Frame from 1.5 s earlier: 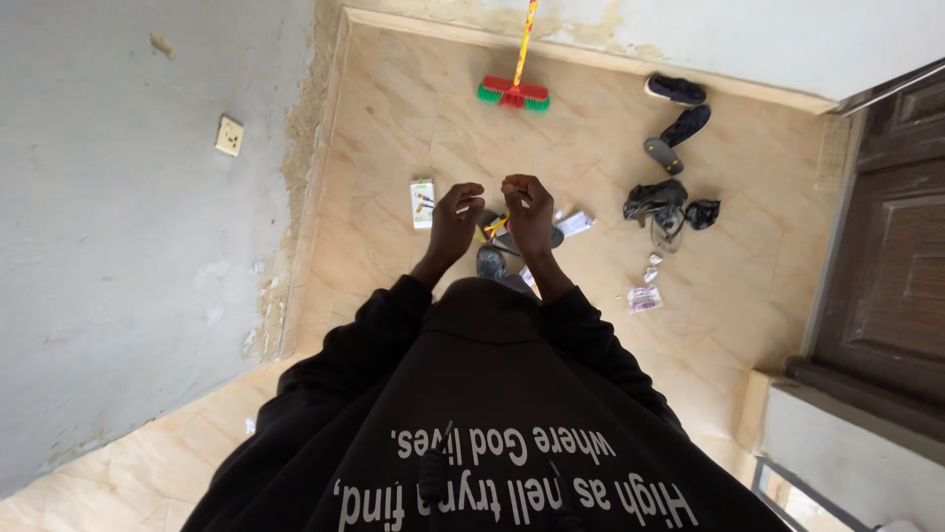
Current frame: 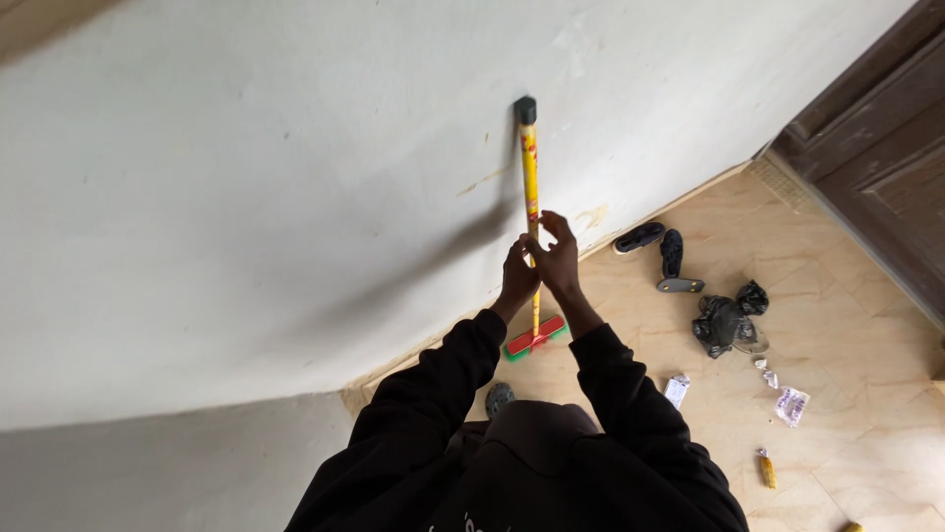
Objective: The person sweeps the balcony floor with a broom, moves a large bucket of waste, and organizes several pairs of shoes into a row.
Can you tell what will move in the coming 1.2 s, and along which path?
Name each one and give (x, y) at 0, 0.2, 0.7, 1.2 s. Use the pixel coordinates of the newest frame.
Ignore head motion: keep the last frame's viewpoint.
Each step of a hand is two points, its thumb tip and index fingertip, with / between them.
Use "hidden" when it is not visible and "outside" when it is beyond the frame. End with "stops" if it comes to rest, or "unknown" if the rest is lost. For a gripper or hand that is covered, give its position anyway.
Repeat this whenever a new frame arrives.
broom with yellow handle and red-green head: (533, 219) (535, 216) (574, 240) (701, 284)
left hand: (550, 257)/(530, 235) (553, 258)/(538, 238) (581, 278)/(573, 275) (668, 299)/(645, 304)
right hand: (523, 237)/(545, 213) (520, 229)/(535, 211) (553, 229)/(553, 243) (768, 254)/(771, 260)

